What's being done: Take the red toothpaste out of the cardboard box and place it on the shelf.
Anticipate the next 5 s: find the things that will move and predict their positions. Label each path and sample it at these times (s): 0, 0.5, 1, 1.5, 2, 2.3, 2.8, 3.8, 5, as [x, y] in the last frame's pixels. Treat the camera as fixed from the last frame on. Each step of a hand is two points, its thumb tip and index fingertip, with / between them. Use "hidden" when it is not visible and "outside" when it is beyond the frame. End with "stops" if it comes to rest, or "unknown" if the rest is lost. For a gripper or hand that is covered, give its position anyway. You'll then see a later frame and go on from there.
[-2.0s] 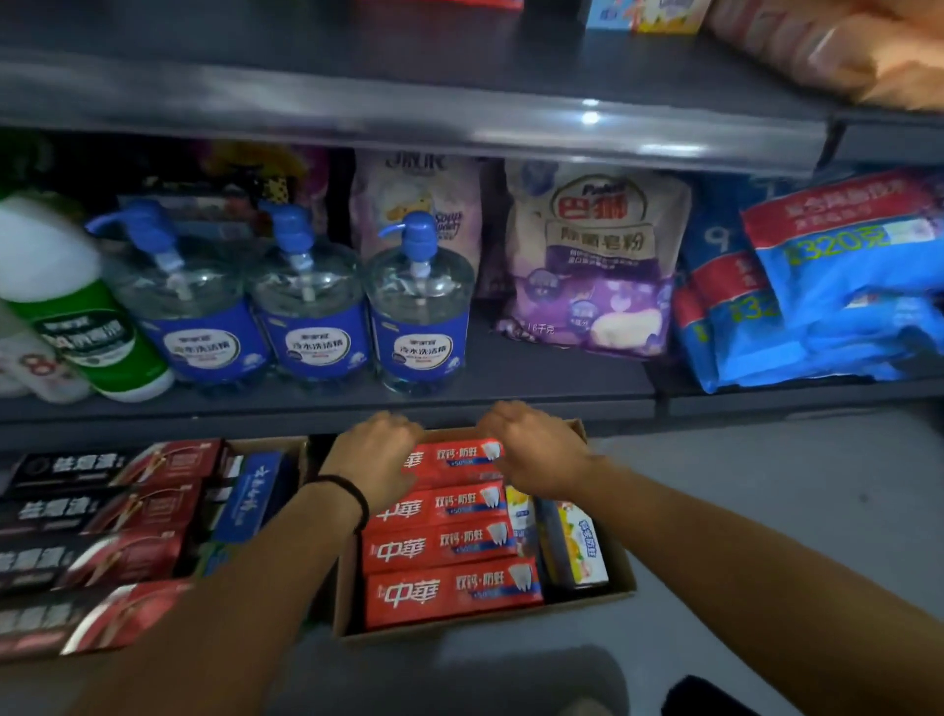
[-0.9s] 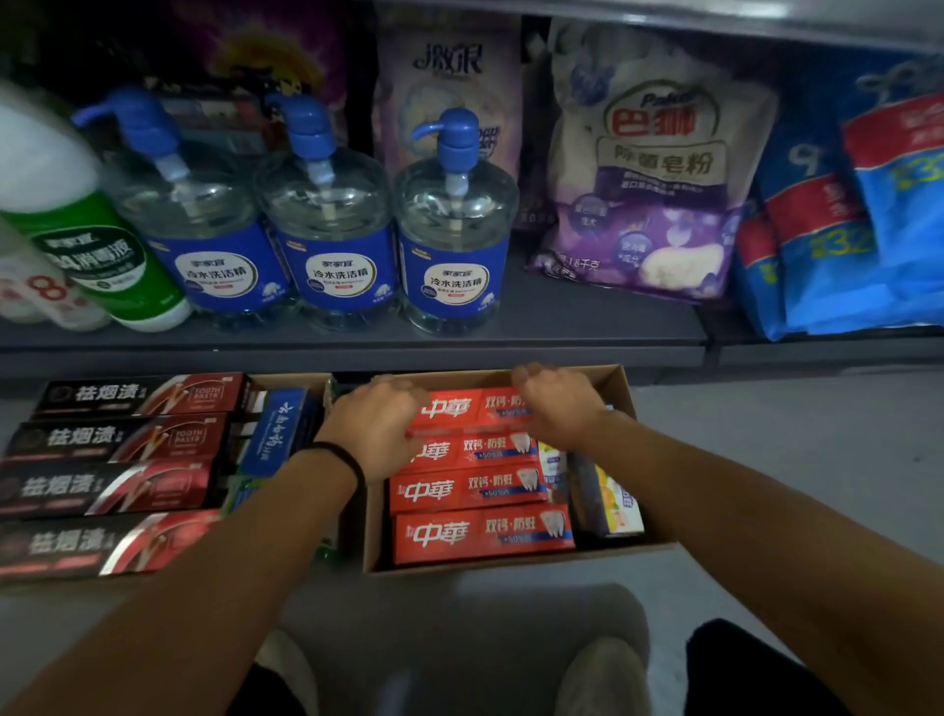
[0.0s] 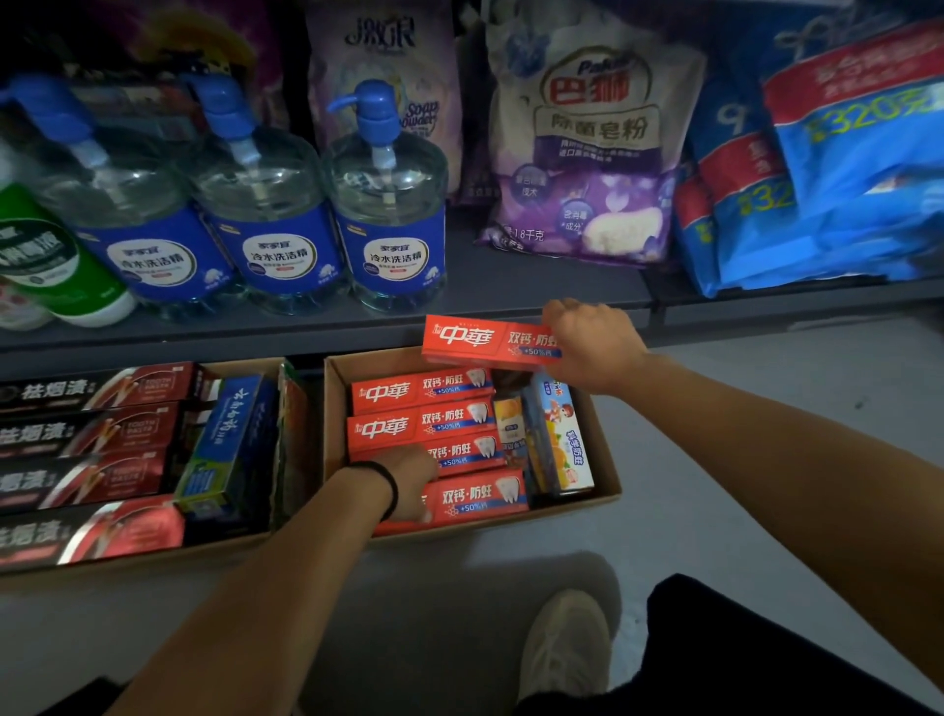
red toothpaste box: [496, 341] [507, 313] [605, 29] outside outside outside outside outside outside
red toothpaste box: [440, 456] [452, 447] [448, 272] outside outside outside outside outside outside
left hand: [433, 521]/[438, 482] [428, 483]/[440, 437] [349, 303]/[377, 220] outside outside outside outside outside outside
right hand: [531, 361]/[546, 314] [547, 339]/[572, 289] [694, 113]/outside outside outside outside outside outside outside

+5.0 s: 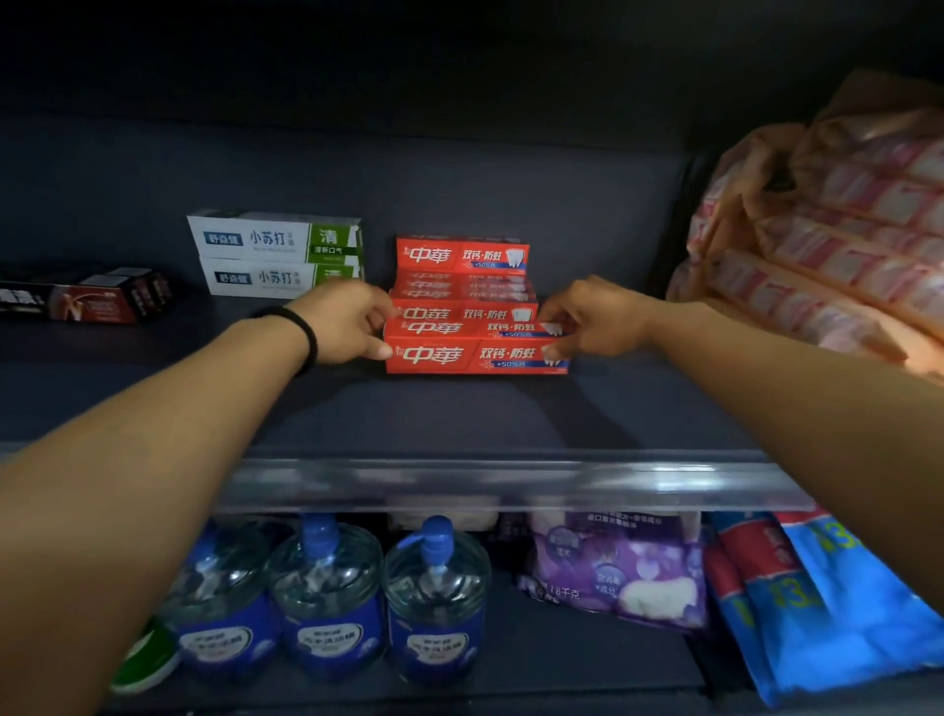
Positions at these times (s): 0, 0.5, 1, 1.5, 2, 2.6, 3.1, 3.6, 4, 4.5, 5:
red toothpaste box: [476, 351] [466, 335] [471, 331] stops
left hand: [389, 353]/[396, 316] [395, 333]/[397, 299] [402, 322]/[403, 295] [405, 321]/[403, 297] [431, 356]/[436, 313] outside outside outside outside outside outside
right hand: [542, 350]/[536, 330] [525, 337]/[518, 306] [531, 333]/[533, 313] [528, 324]/[520, 303] [520, 341]/[513, 302] outside/[505, 709] outside outside outside outside outside

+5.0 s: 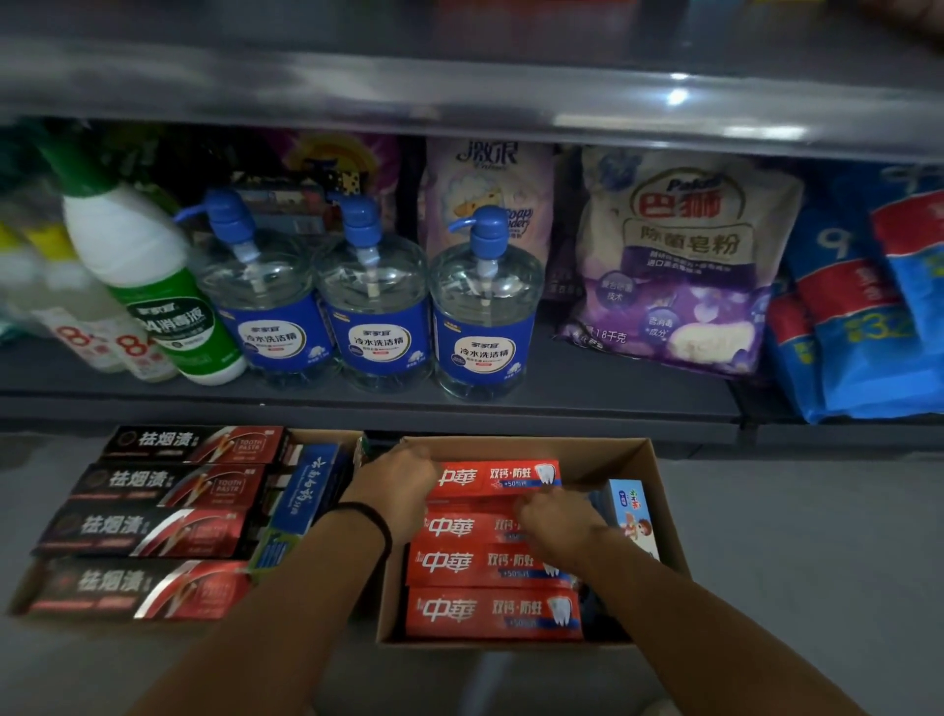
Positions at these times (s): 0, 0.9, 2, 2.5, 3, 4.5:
red toothpaste box: [481, 524] [573, 467] [604, 446] [771, 206] outside outside
red toothpaste box: [488, 565] [499, 559] [519, 537] [571, 338] outside outside
left hand: [434, 488]/[449, 479] [479, 538]/[488, 513] [488, 530]/[511, 493] [478, 334]/[523, 257] outside outside
right hand: [519, 531]/[518, 509] [598, 490]/[613, 457] [650, 463]/[659, 437] [923, 251]/[885, 206] outside outside

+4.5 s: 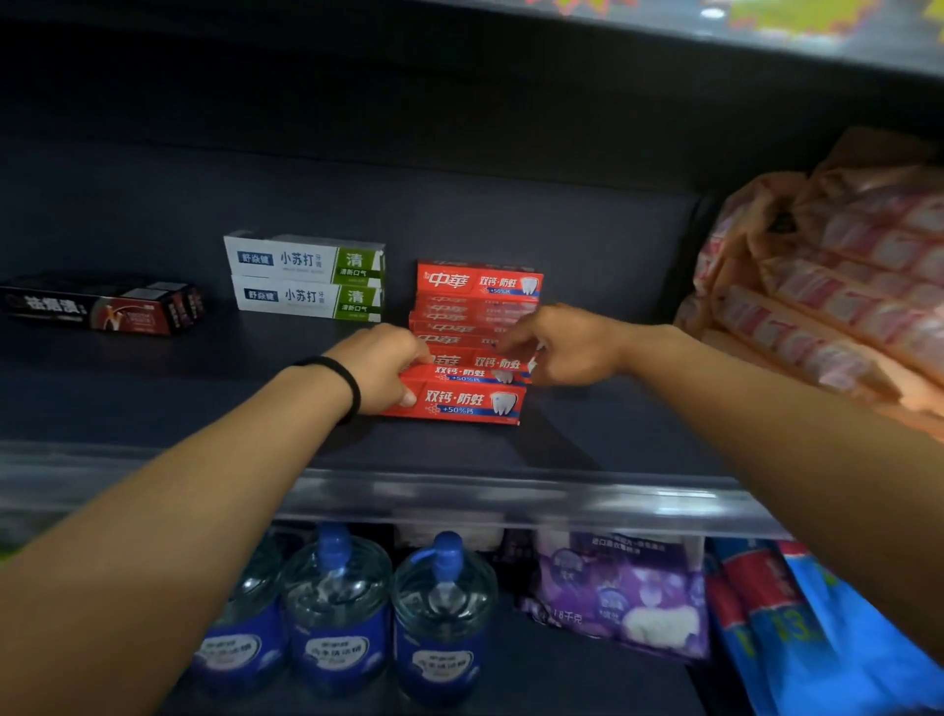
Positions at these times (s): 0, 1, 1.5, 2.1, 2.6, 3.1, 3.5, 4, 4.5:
red toothpaste box: [448, 397] [491, 384] [489, 378] [484, 364] stops
left hand: [415, 402]/[430, 371] [438, 380]/[446, 345] [431, 369]/[439, 345] [483, 436]/[490, 387] outside outside outside outside outside
right hand: [523, 374]/[494, 360] [560, 378]/[548, 361] [555, 371]/[545, 354] [568, 422]/[554, 384] outside/[530, 708] outside outside outside outside

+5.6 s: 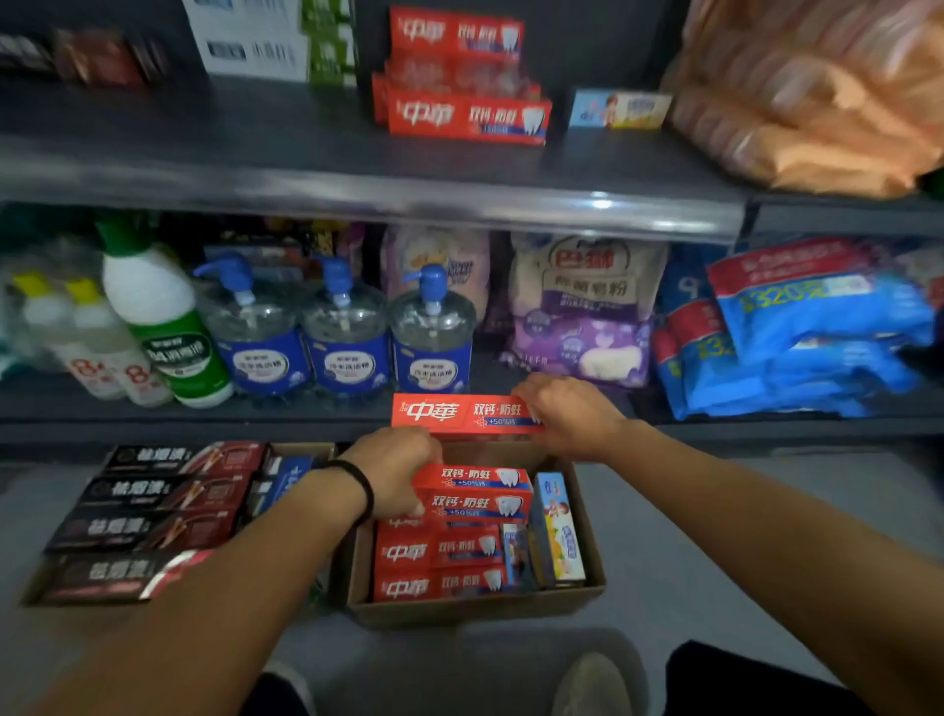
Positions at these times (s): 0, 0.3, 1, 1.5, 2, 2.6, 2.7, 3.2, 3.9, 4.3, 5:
red toothpaste box: [469, 413] [501, 315] [485, 104] [455, 117] [447, 118] [445, 115] [446, 110] [457, 110] stops
red toothpaste box: [462, 493] [462, 401] [432, 163] [401, 134] [396, 138] [402, 141] [403, 140] [461, 129] [477, 158] [477, 153] [483, 144]
left hand: [427, 506]/[442, 465] [415, 419]/[434, 364] [375, 160]/[395, 113] [357, 125]/[373, 81] [350, 132]/[365, 88] [361, 138]/[374, 95] [364, 134]/[377, 92] [439, 122]/[450, 72] [421, 128]/[433, 100] [428, 126]/[438, 97] [472, 302]/[474, 274]
right hand: [510, 435]/[514, 396] [569, 338]/[565, 281] [547, 109]/[558, 50] [514, 131]/[502, 72] [508, 142]/[491, 89] [491, 123]/[480, 79] [495, 124]/[476, 78] [517, 111]/[512, 91] [538, 138]/[535, 121] [537, 131]/[537, 108] [525, 276]/[513, 238]

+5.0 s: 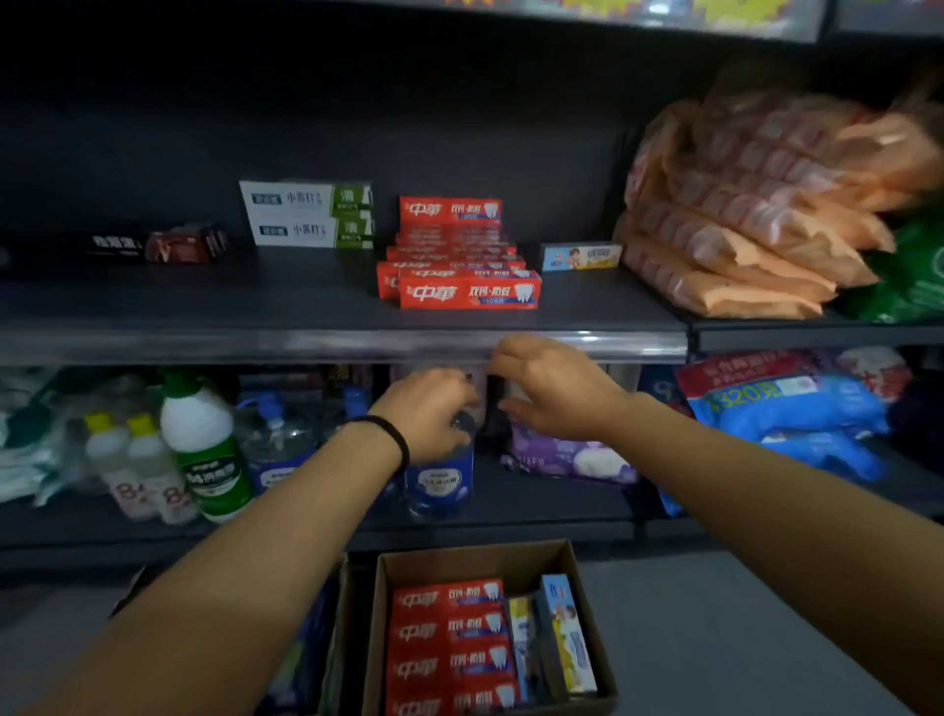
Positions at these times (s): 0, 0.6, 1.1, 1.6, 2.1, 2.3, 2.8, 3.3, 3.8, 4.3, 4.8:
red toothpaste box: [447, 626] [447, 626] [447, 626] [448, 622] [448, 621] [447, 620] [470, 619] [505, 562] [503, 567] [506, 560] [531, 483]
red toothpaste box: hidden hidden hidden hidden hidden hidden hidden [456, 621] [453, 637] [455, 633] [466, 541]
left hand: [469, 431]/[470, 407] [434, 628]/[447, 608] [428, 644]/[442, 622] [426, 640]/[440, 613] [430, 625]/[442, 599] [427, 620]/[439, 594] [419, 609]/[432, 597] [442, 635]/[455, 617] [442, 660]/[439, 626] [447, 651]/[453, 619] [448, 554]/[458, 524]
right hand: [510, 409]/[499, 378] [487, 623]/[477, 597] [477, 661]/[458, 624] [477, 681]/[465, 631] [480, 679]/[465, 628] [476, 666]/[462, 627] [500, 611]/[502, 595] [532, 572]/[539, 548] [532, 574]/[532, 549] [533, 573]/[539, 553] [572, 501]/[580, 474]

